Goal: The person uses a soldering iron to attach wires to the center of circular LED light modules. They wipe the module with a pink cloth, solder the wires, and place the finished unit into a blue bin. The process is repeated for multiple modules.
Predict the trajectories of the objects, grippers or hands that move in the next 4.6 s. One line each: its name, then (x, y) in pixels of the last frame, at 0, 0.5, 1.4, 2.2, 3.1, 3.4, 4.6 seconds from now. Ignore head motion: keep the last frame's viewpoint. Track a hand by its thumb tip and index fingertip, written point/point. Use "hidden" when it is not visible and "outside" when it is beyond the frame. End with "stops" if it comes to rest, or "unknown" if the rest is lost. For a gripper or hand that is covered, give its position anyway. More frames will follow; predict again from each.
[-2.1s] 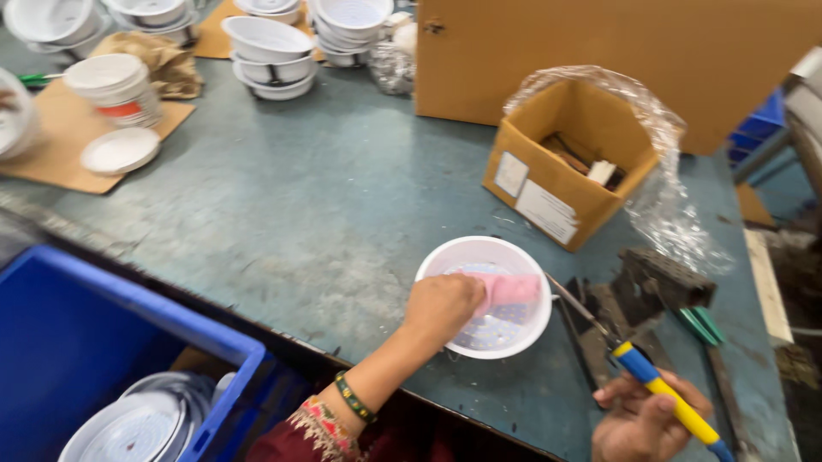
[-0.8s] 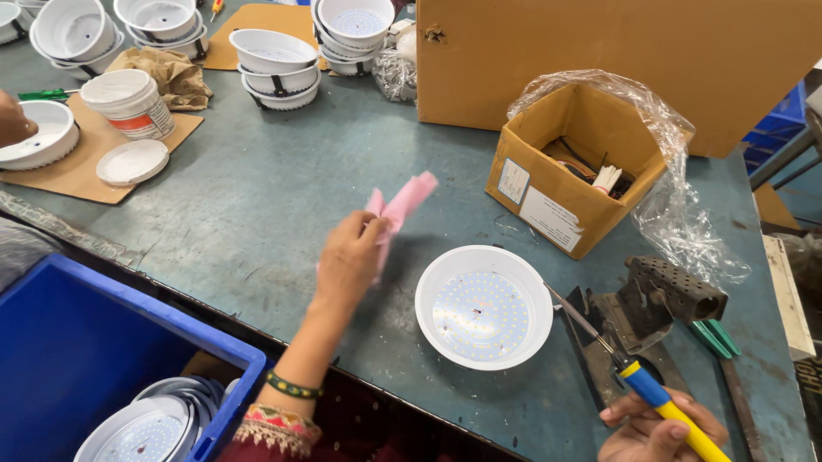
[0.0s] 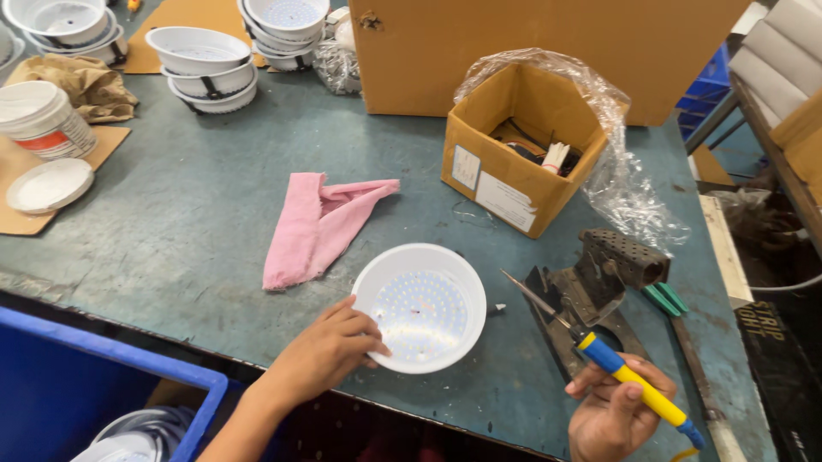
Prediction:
round white LED light module: (419, 308) (414, 340) (413, 341) (419, 342) (416, 339) (409, 339) (431, 364)
left hand: (372, 366)/(384, 353) (375, 345)/(376, 334) (404, 353)/(409, 347) (397, 352)/(392, 350) (399, 346)/(400, 341) (394, 344)/(395, 337) (421, 364)/(414, 362)
right hand: (638, 391)/(631, 366) (635, 387)/(625, 370) (630, 388)/(623, 373) (632, 392)/(624, 373) (629, 395)/(626, 372) (632, 398)/(627, 376) (640, 408)/(634, 386)

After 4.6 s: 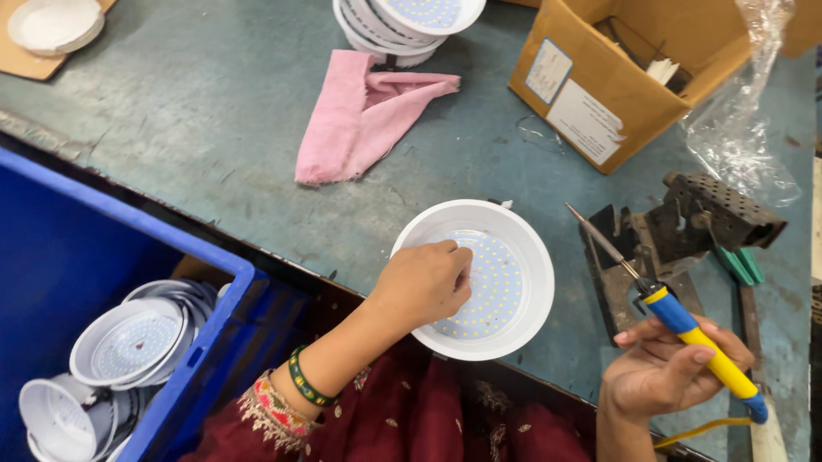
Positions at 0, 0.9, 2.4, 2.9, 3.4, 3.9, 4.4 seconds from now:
blue and yellow soldering iron: (672, 313) (667, 311) (631, 320) (640, 325) (644, 321) (643, 318) (643, 314)
right hand: (711, 355)/(699, 332) (703, 353)/(695, 326) (674, 338)/(679, 322) (686, 340)/(686, 327) (697, 339)/(681, 326) (694, 335)/(679, 322) (690, 330)/(680, 318)

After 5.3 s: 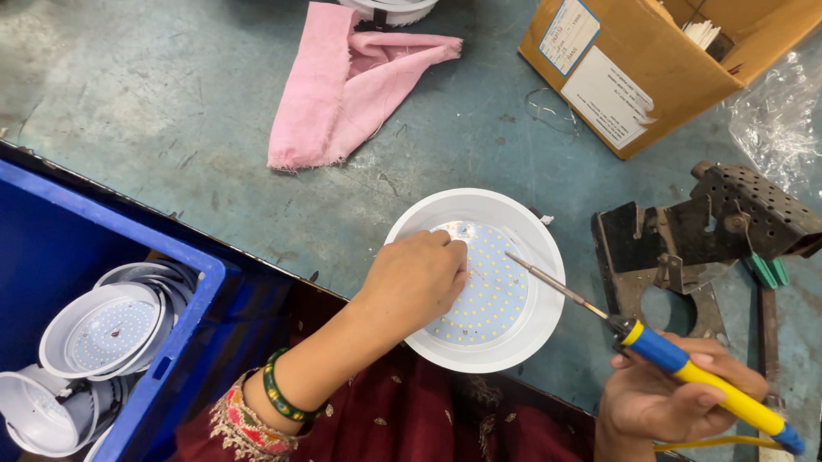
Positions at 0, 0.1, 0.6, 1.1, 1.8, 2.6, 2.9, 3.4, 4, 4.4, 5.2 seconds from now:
blue and yellow soldering iron: (659, 352) (655, 354) (640, 358) (633, 354) (649, 364) (610, 349) stops
right hand: (717, 386)/(703, 356) (712, 383)/(699, 358) (695, 391)/(691, 360) (684, 386)/(679, 358) (712, 403)/(697, 370) (662, 385)/(667, 351) (658, 386)/(664, 353) (656, 386)/(662, 351) (657, 382)/(663, 352) (655, 383)/(661, 352) (663, 383)/(666, 354)

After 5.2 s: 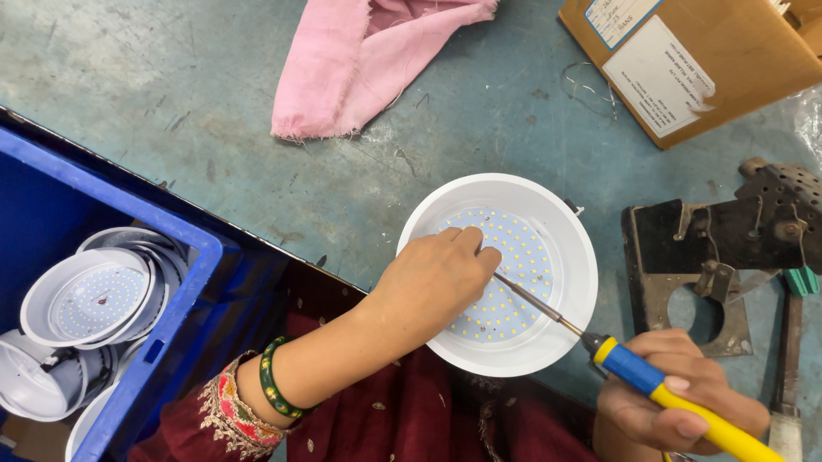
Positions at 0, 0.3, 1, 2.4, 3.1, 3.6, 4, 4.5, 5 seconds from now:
round white LED light module: (497, 275) (497, 275) (497, 275) (497, 275) (497, 275) (497, 275) (497, 275) (494, 273) (510, 260)
blue and yellow soldering iron: (635, 371) (640, 369) (637, 367) (641, 366) (634, 365) (651, 374) (684, 357) (724, 357) (749, 348)
left hand: (475, 279)/(479, 266) (474, 280)/(479, 267) (473, 278)/(478, 267) (474, 279)/(476, 268) (473, 279)/(477, 267) (473, 276)/(474, 267) (475, 275)/(473, 266) (425, 358)/(423, 337) (579, 351)/(562, 318)
right hand: (700, 415)/(701, 378) (708, 412)/(705, 378) (703, 411)/(702, 372) (711, 407)/(707, 372) (698, 404)/(699, 369) (725, 414)/(710, 382) (743, 419)/(743, 374) (747, 397)/(767, 373) (782, 403)/(788, 371)

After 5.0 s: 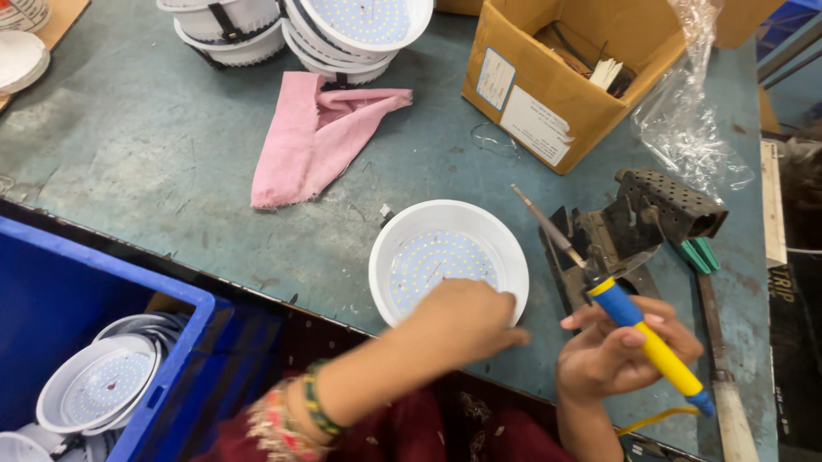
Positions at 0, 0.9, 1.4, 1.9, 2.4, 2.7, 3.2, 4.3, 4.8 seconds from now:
round white LED light module: (448, 277) (464, 316) (458, 312) stops
blue and yellow soldering iron: (618, 305) (596, 295) (594, 294) (590, 292) (592, 293) (594, 295) (601, 296) (618, 363) (588, 390)
left hand: (512, 342)/(497, 319) (454, 312)/(446, 306) (457, 315)/(454, 310) (447, 300)/(442, 290) (453, 314)/(450, 307) (449, 313)/(452, 298) (449, 303)/(442, 300) stops
right hand: (639, 338)/(655, 321) (617, 321)/(632, 302) (612, 317)/(626, 301) (609, 314)/(623, 301) (610, 314)/(624, 303) (613, 317)/(627, 304) (623, 316)/(637, 305) (649, 377)/(653, 372) (608, 404)/(620, 381)

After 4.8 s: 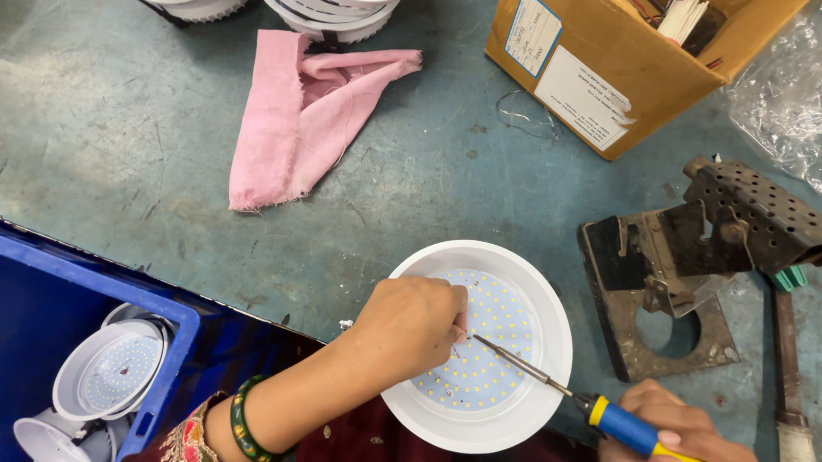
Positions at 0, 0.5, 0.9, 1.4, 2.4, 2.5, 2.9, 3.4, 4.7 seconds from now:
round white LED light module: (474, 345) (474, 345) (474, 345) (474, 345) (474, 345) (474, 345) (474, 345) (474, 345) (426, 379)
blue and yellow soldering iron: (628, 429) (626, 425) (627, 423) (623, 421) (622, 419) (622, 419) (622, 418) (634, 425) (673, 398)
left hand: (457, 332)/(450, 328) (450, 334)/(448, 328) (449, 333)/(448, 330) (453, 331)/(448, 329) (451, 332)/(447, 328) (451, 332)/(447, 325) (456, 330)/(447, 320) (449, 332)/(447, 321) (393, 448)/(398, 447)
right hand: (652, 447)/(671, 424) (658, 446)/(682, 421) (657, 420)/(675, 413) (670, 440)/(677, 419) (671, 427)/(676, 414) (670, 426)/(677, 414) (671, 426)/(678, 416) (681, 428)/(691, 419) (730, 446)/(717, 396)

